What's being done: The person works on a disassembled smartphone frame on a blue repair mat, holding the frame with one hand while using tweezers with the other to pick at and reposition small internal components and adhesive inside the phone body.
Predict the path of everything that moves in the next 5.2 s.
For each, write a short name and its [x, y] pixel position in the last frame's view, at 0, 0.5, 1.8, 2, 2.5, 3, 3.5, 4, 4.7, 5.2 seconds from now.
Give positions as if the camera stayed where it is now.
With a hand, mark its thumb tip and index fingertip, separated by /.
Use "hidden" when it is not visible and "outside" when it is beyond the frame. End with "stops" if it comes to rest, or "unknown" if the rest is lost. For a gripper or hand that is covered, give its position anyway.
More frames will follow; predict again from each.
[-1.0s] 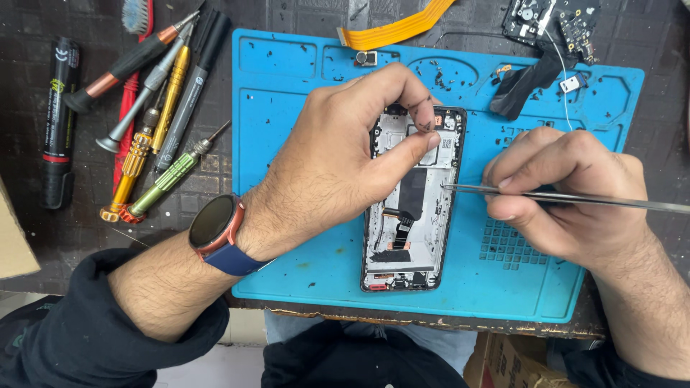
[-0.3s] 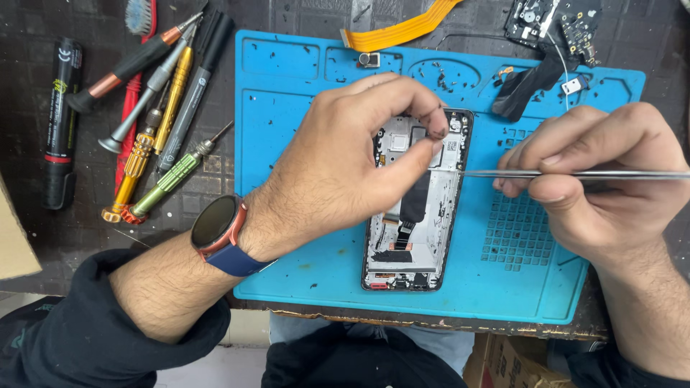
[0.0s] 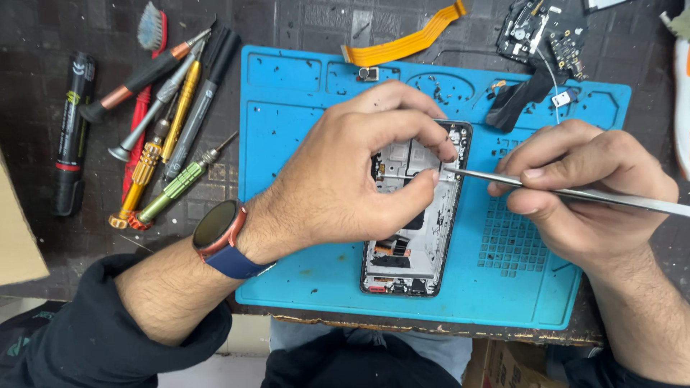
metal tweezers: [571, 193] [573, 196] [586, 181] [584, 181] [567, 179] [544, 168] [532, 169] [527, 164] stops
disassembled smartphone frame: [415, 209] [415, 211] [413, 223] [404, 221] [408, 223] [406, 218] [408, 213] stops
left hand: [427, 179]/[439, 159] [430, 182]/[432, 164] [414, 126]/[403, 144] [374, 59]/[393, 85] [436, 156]/[415, 110] [432, 160]/[415, 119] [434, 157]/[416, 124] [431, 157]/[412, 133] [434, 151]/[410, 135] [435, 153]/[409, 137]
right hand: [514, 195]/[546, 174] [511, 200]/[543, 176] [558, 189]/[575, 159] [556, 184]/[578, 158] [520, 185]/[539, 166] [491, 206]/[510, 169] [473, 208]/[482, 181] [472, 201]/[478, 183] [471, 201]/[474, 186] [468, 206]/[470, 189]

